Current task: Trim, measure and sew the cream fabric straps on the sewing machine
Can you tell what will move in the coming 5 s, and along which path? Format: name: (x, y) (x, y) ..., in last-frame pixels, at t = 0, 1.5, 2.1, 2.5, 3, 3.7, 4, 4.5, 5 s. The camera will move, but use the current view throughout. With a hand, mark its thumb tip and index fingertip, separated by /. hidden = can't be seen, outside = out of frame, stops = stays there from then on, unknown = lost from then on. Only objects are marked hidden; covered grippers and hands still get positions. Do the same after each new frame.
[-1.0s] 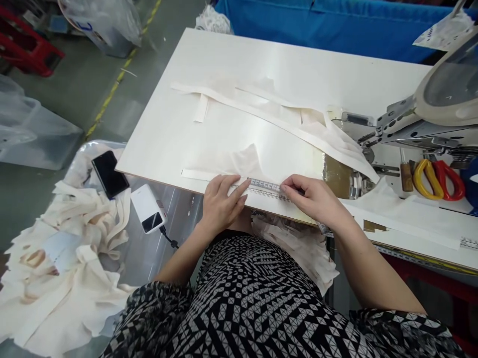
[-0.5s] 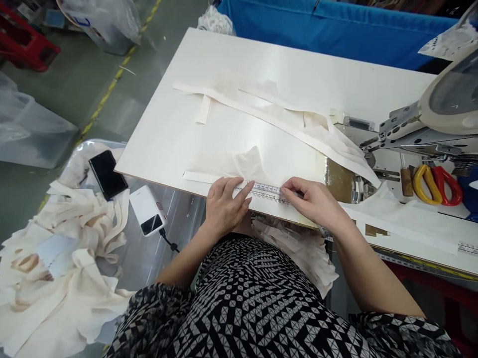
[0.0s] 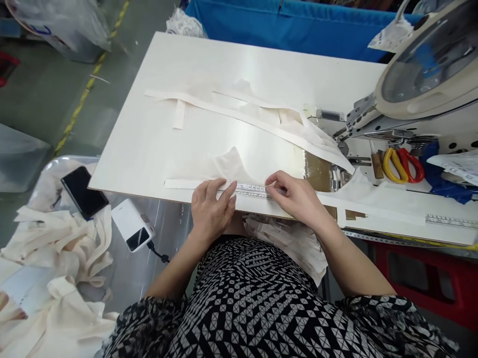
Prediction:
white and yellow tape measure: (254, 188) (279, 193) (296, 196) (311, 198) (324, 201) (324, 202) (321, 203) stops
left hand: (232, 197)/(236, 182) (262, 210)/(268, 190) (295, 221)/(300, 193) (292, 220)/(299, 198) (287, 218)/(295, 196) (285, 217)/(293, 196) (283, 217)/(292, 196) (277, 218)/(296, 196) (276, 218)/(297, 196)
right hand: (270, 188)/(268, 187) (296, 192)/(294, 194) (299, 194)/(298, 194) (327, 198)/(324, 200) (348, 204)/(343, 205) (345, 204)/(341, 205) (344, 204)/(339, 205) (344, 206)/(336, 206) (343, 206)/(334, 207)

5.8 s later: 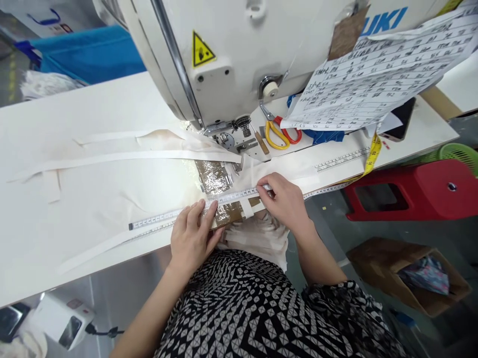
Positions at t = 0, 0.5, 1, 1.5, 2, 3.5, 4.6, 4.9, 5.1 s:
white and yellow tape measure: (243, 195) (243, 196) (243, 196) (240, 195) (252, 232) (290, 221) stops
cream fabric strap with mesh panel: (229, 195) (229, 195) (229, 195) (229, 195) (229, 195) (217, 197) (229, 216) (226, 225) (222, 231)
left hand: (219, 224)/(216, 201) (220, 217)/(215, 197) (223, 219)/(218, 200) (227, 218)/(220, 198) (225, 219)/(226, 204) (169, 233)/(154, 216) (189, 220)/(219, 228) (195, 230)/(218, 231) (192, 241)/(213, 237)
right hand: (263, 187)/(259, 190) (260, 182)/(258, 185) (262, 184)/(260, 187) (265, 183)/(263, 183) (295, 218)/(289, 219) (249, 209)/(239, 193) (261, 209)/(251, 208) (261, 228)/(258, 220) (245, 228)/(231, 229)

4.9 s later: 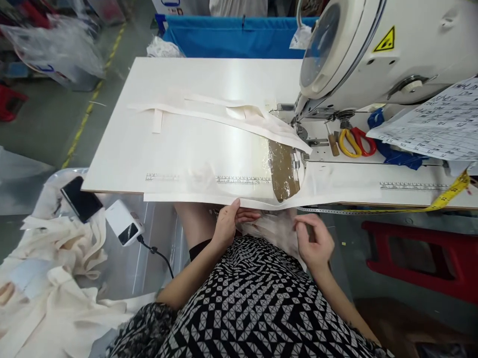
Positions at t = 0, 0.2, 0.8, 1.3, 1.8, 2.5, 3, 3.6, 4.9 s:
cream fabric strap with mesh panel: (269, 205) (263, 208) (261, 206) (261, 209) (258, 210) (259, 215) (259, 212) (264, 212) (212, 214)
left hand: (243, 197)/(256, 209) (240, 205)/(251, 212) (221, 200)/(225, 197) (222, 202)/(227, 198) (229, 200)/(231, 196) (214, 200)/(220, 196) (203, 197)/(215, 193) (176, 199)/(185, 190) (194, 213)/(193, 207)
right hand: (296, 222)/(294, 215) (287, 214)/(267, 212) (298, 199)/(283, 200) (297, 204)/(285, 199) (275, 205)/(266, 205) (287, 209)/(279, 207) (303, 204)/(281, 208) (338, 203)/(317, 208) (284, 229)/(282, 229)

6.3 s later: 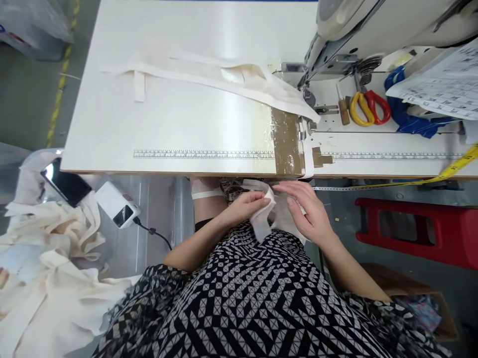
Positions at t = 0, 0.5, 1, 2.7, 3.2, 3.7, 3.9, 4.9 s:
white and yellow tape measure: (353, 188) (353, 188) (353, 188) (353, 188) (353, 188) (353, 188) (345, 186) (317, 191)
cream fabric strap with mesh panel: (267, 207) (260, 202) (268, 147) (236, 153) (271, 150) stops
right hand: (285, 200)/(274, 197) (326, 200)/(323, 206) (359, 162)/(347, 151) (317, 185)/(320, 164) (322, 169)/(324, 155) (345, 177)/(340, 163) (320, 188)/(311, 179) (279, 222)/(266, 206)

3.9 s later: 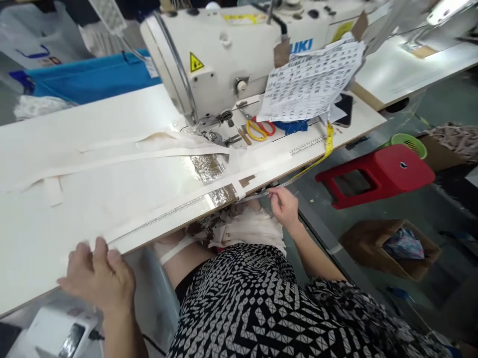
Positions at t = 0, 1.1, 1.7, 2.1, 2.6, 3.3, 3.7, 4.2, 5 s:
white and yellow tape measure: (273, 190) (265, 202) (196, 218) (186, 199) (196, 194) (192, 198) (186, 199) (181, 199) (211, 189)
left hand: (118, 250)/(102, 232) (229, 251)/(231, 259) (174, 227)/(178, 235) (158, 226)/(155, 213) (167, 223)/(163, 209) (163, 223)/(161, 210) (157, 225)/(157, 213) (163, 222)/(148, 202) (205, 210)/(197, 193)
right hand: (272, 191)/(264, 186) (246, 244)/(232, 234) (195, 218)/(197, 215) (183, 197)/(194, 198) (193, 194)/(203, 194) (199, 193)/(198, 191) (198, 192)/(195, 193) (193, 193)/(190, 194) (217, 183)/(217, 184)

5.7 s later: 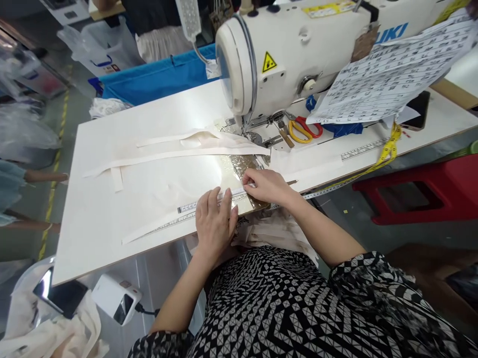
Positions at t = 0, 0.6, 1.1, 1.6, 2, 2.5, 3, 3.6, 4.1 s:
white and yellow tape measure: (240, 194) (261, 184) (271, 183) (270, 183) (270, 183) (268, 183) stops
left hand: (235, 206)/(232, 189) (259, 204)/(251, 182) (255, 206)/(253, 187) (254, 206)/(251, 187) (254, 206)/(251, 187) (253, 207)/(250, 187) (251, 209)/(249, 189) stops
right hand: (247, 185)/(246, 185) (268, 179)/(265, 179) (287, 176)/(285, 176) (285, 177)/(284, 177) (285, 176)/(283, 176) (284, 177)/(281, 176) (285, 178)/(280, 179) stops

